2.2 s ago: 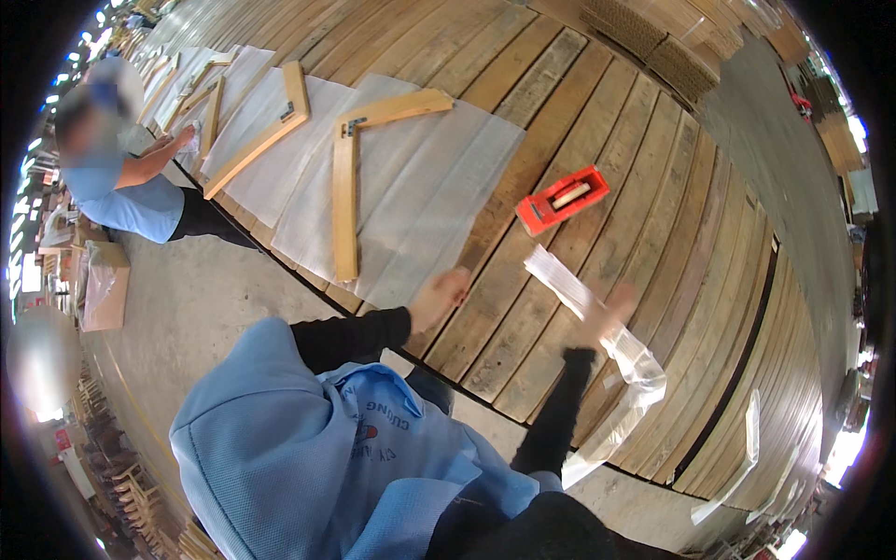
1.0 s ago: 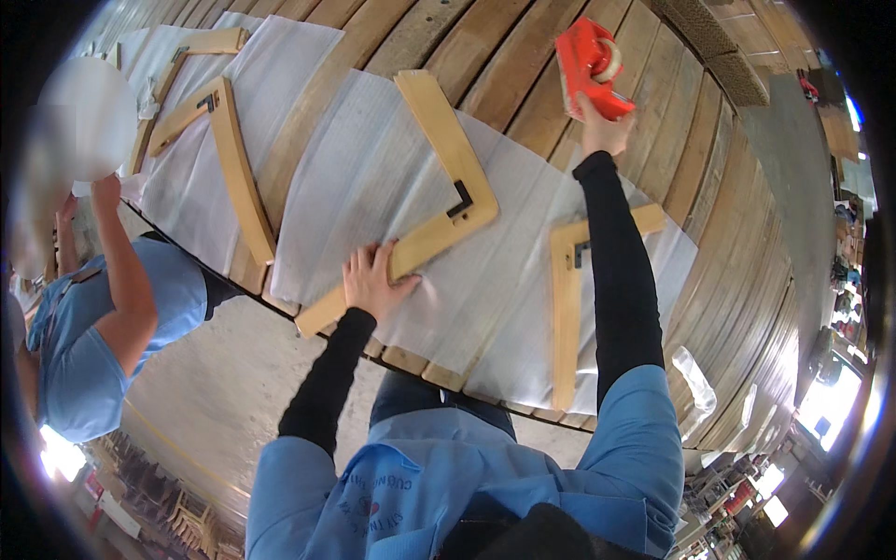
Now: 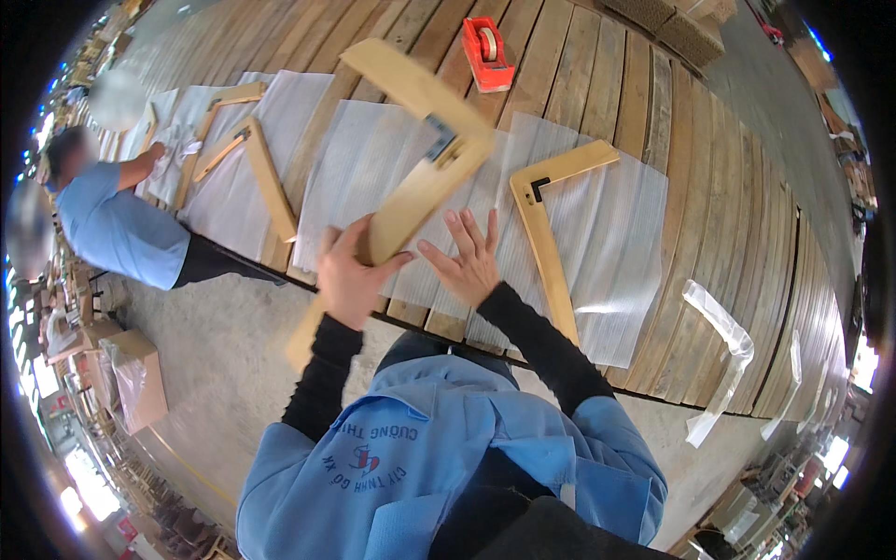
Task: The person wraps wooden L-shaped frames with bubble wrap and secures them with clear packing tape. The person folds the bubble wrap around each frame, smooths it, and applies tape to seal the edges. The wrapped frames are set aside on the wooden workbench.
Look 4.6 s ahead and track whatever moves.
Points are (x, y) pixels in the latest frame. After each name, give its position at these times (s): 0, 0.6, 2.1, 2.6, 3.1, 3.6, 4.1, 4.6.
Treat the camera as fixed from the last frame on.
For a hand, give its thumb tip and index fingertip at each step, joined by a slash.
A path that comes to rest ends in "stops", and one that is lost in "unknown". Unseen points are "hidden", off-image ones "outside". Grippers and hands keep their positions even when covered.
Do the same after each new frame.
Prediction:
L-shaped wooden frame: (431, 182) (719, 96) (461, 217) (446, 214) (452, 206) (444, 199) stops
white foam wrap sheet: (371, 175) (371, 175) (384, 206) (388, 224) (380, 247) (381, 241) (377, 252) (388, 272)
left hand: (409, 256)/(377, 218) (438, 223)/(460, 198) (402, 230)/(385, 192) (392, 288)/(381, 240) (382, 303)/(374, 250) (409, 204)/(413, 187) (407, 207)/(409, 196) (393, 258)/(395, 242)
right hand: (439, 249)/(433, 238) (662, 91)/(710, 115) (513, 207)/(541, 230) (479, 187)/(509, 204) (483, 176)/(518, 194) (479, 196)/(522, 193) (477, 218)/(477, 209) (459, 276)/(462, 263)

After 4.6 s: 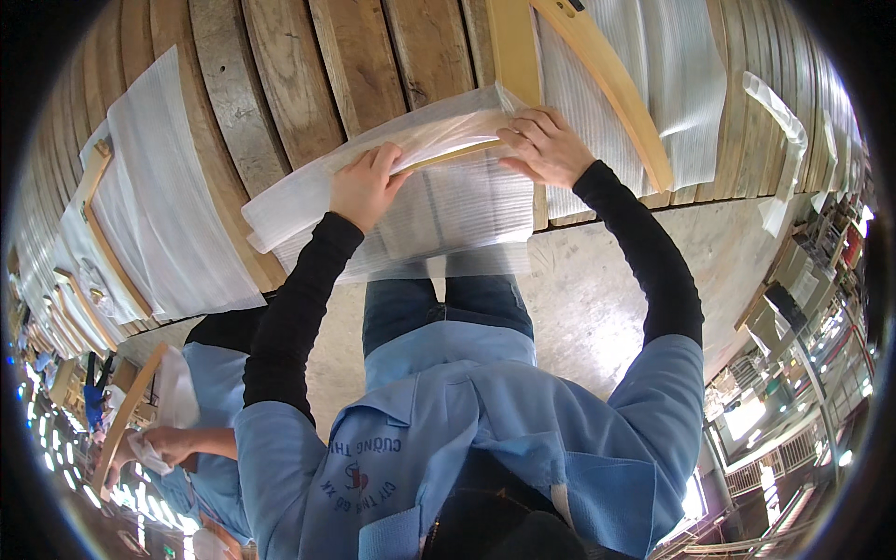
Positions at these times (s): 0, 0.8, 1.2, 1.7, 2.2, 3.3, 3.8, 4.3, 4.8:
L-shaped wooden frame: (517, 77) (517, 77) (517, 77) (486, 59) (506, 62) (504, 45) stops
white foam wrap sheet: (413, 196) (386, 175) (390, 175) (394, 163) (395, 165) (403, 186) (397, 169) (398, 164) (391, 173)
left hand: (408, 175)/(396, 154) (435, 228)/(428, 194) (358, 85)/(355, 70) (410, 42)/(397, 25) (421, 28)/(410, 12) (400, 154)/(370, 128) (391, 195)/(395, 163) (389, 124)/(367, 94) (383, 131)/(379, 138)
right hand: (509, 150)/(507, 134) (475, 105)/(485, 92) (459, 100)/(452, 48) outside outside (482, 117)/(485, 92) (473, 102)/(479, 78) (476, 99)/(482, 86) (489, 101)/(484, 102)

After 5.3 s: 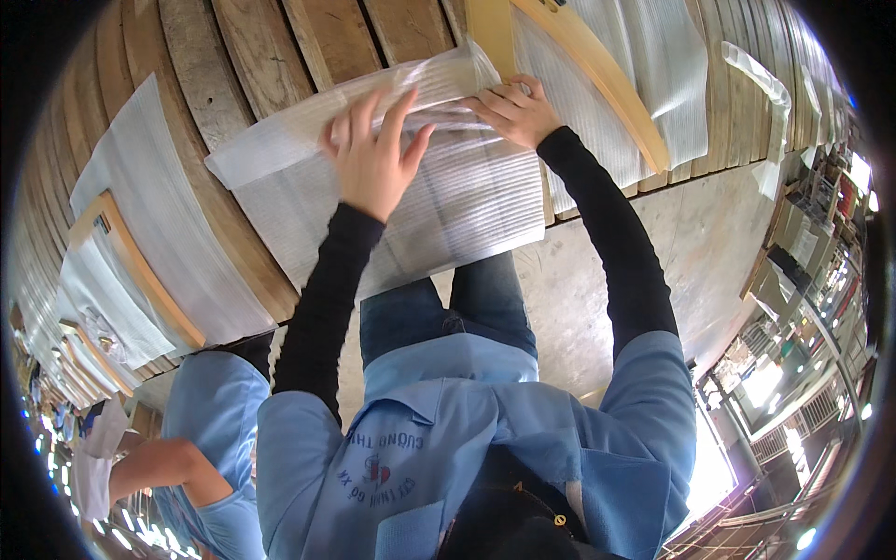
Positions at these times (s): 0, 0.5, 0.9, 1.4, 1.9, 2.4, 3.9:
L-shaped wooden frame: (490, 39) (488, 21) (503, 50) (630, 116) (715, 209) (743, 271) (640, 105)
L-shaped wooden frame: (585, 53) (575, 29) (611, 14) (667, 17) (669, 34) (669, 34) (671, 20)
white foam wrap sheet: (399, 182) (421, 174) (430, 206) (478, 232) (587, 280) (601, 321) (526, 209)
white foam wrap sheet: (616, 77) (616, 77) (616, 77) (616, 77) (619, 75) (581, 65) (581, 65)
left hand: (424, 125)/(416, 83) (419, 106)/(419, 63) (440, 158)/(432, 117) (547, 233)/(559, 186) (651, 334)/(664, 292) (648, 359)/(676, 321) (588, 208)/(593, 171)
right hand: (489, 112)/(462, 99) (561, 44)/(582, 22) (597, 31)/(617, 15) (661, 30)/(671, 21) (588, 176)/(578, 146) (626, 221)/(602, 210) (666, 14)/outside

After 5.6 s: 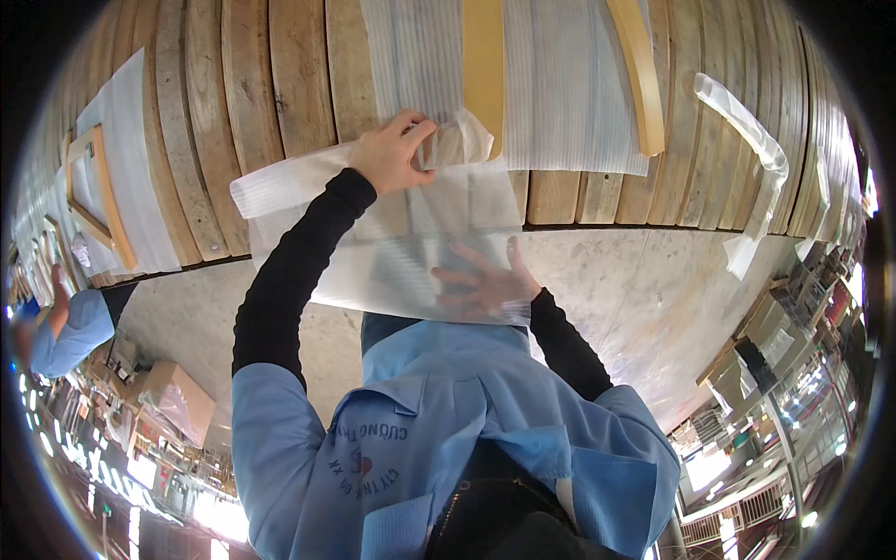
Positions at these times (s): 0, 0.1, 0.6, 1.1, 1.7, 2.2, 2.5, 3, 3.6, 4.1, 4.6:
L-shaped wooden frame: (484, 84) (486, 93) (467, 79) (450, 57) (498, 86) (498, 86) (498, 86) (498, 86) (498, 86) (496, 86) (491, 99)
white foam wrap sheet: (385, 217) (386, 222) (386, 224) (369, 213) (390, 194) (390, 183) (389, 180) (389, 180) (389, 180) (382, 174) (372, 178)
white foam wrap sheet: (518, 77) (518, 77) (522, 73) (547, 65) (540, 72) (542, 90) (544, 87) (548, 91) (553, 104) stops
left hand: (429, 169)/(431, 130) (430, 169)/(435, 133) (432, 167)/(424, 136) (434, 164)/(400, 108) (434, 140)/(426, 121) (512, 180)/(504, 178) (453, 154)/(432, 128) (426, 137)/(430, 132) (470, 173)/(465, 155) (444, 157)/(442, 148) (434, 174)/(439, 168)
right hand: (519, 231)/(449, 247) (513, 233)/(452, 248) (391, 91)/(422, 94) (444, 85)/(464, 87) (494, 100)/(503, 108) (490, 92)/(497, 99) (488, 101)/(499, 100) (488, 106)/(500, 92) (493, 105)/(497, 109) (466, 105)/(498, 94) (478, 127)/(487, 120)

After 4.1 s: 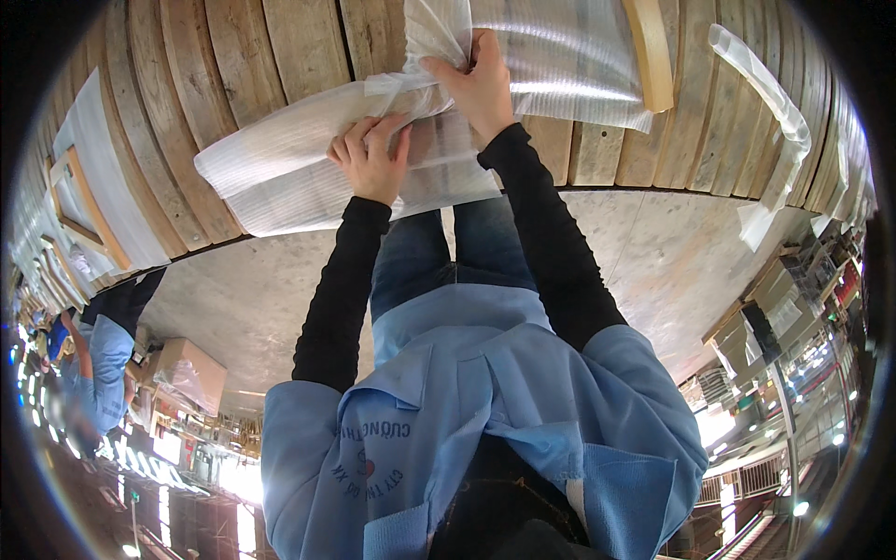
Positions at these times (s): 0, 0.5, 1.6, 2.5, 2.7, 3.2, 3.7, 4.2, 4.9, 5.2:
L-shaped wooden frame: (440, 42) (441, 57) (418, 6) stops
L-shaped wooden frame: (647, 28) (647, 28) (647, 28) (647, 28) (647, 28) (647, 28) (647, 28) (647, 28) outside (430, 26)
white foam wrap sheet: (539, 56) (535, 60) outside outside outside outside (528, 2) outside outside outside
left hand: (407, 124)/(402, 116) (400, 143)/(403, 136) (402, 124)/(424, 110) (408, 128)/(422, 115) (411, 127)/(421, 117) (412, 122)/(420, 114) (446, 122)/(448, 88) (446, 118)/(447, 69) (455, 106)/(460, 66) (452, 109)/(456, 65)
right hand: (425, 64)/(464, 48) (441, 87)/(454, 78) (471, 1)/outside outside outside outside outside (476, 19)/outside outside outside

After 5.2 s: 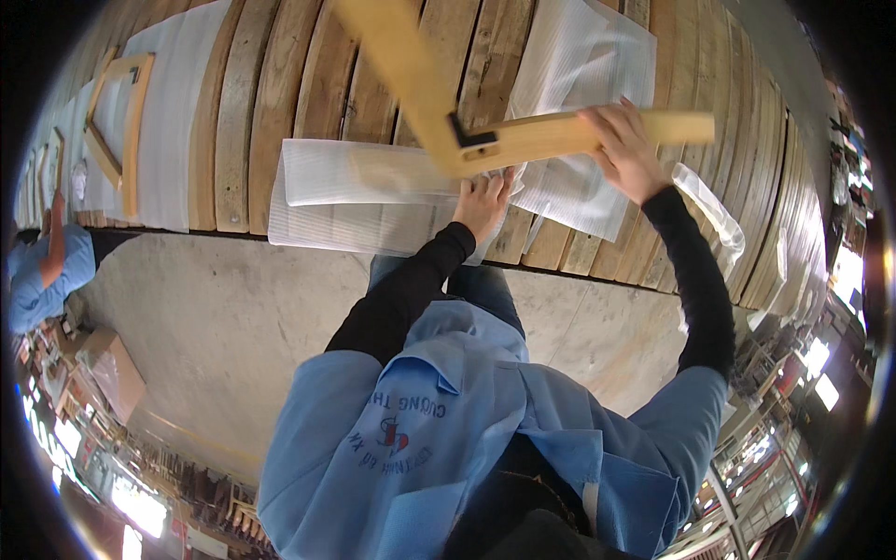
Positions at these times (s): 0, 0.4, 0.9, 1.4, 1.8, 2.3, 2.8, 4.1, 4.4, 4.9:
L-shaped wooden frame: (524, 101) hidden hidden hidden hidden hidden hidden (546, 130) (541, 132) (531, 135)
L-shaped wooden frame: (525, 140) (506, 132) (517, 134) (526, 127) (526, 127) (526, 127) (530, 125) (563, 126) (558, 129) (554, 131)
white foam wrap sheet: (371, 193) (371, 193) (371, 193) (390, 207) (388, 223) (415, 132) (392, 152) (571, 272) (606, 298) (621, 287)
left hand: (498, 198)/(514, 168) (502, 219)/(508, 181) (464, 198)/(478, 161) (375, 211)/(338, 199) (339, 259)/(338, 264) (349, 82)/(356, 81) (387, 186)/(392, 182) (464, 228)/(471, 211) (491, 259)/(502, 248) (484, 288)/(507, 265)
right hand: (597, 147)/(585, 109) (547, 103)/(508, 93) (535, 93)/(506, 91) (532, 168)/(530, 153) (473, 269)/(463, 259) (444, 188)/(443, 157) (437, 191)/(436, 149) (524, 204)/(543, 180) (518, 213)/(543, 188) (532, 223)/(564, 196)

